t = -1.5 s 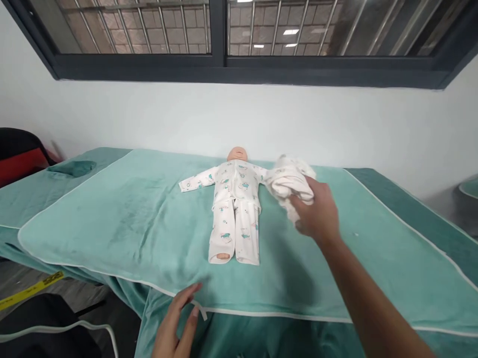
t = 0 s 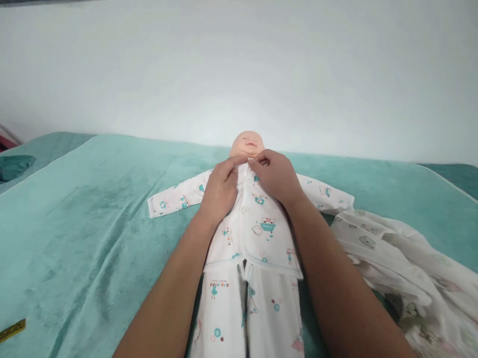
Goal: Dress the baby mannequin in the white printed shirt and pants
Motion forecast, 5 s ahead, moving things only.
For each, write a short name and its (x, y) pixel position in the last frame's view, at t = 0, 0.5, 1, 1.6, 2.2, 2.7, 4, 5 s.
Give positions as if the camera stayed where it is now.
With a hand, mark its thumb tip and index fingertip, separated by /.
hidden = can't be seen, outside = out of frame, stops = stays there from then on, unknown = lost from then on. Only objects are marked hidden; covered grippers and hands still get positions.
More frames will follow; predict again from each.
left hand: (235, 169)/(250, 160) (239, 170)/(253, 161) (239, 171)/(252, 158) (242, 176)/(250, 180) (252, 182)/(252, 183) (252, 181)/(250, 182) (251, 208)/(254, 207) (251, 207)/(248, 206)
right hand: (252, 162)/(255, 170) (254, 160)/(252, 168) (253, 162)/(250, 170) (262, 155)/(260, 159) (261, 154)/(260, 159) (265, 152)/(264, 157) (271, 150)/(271, 154) (240, 173)/(243, 191)

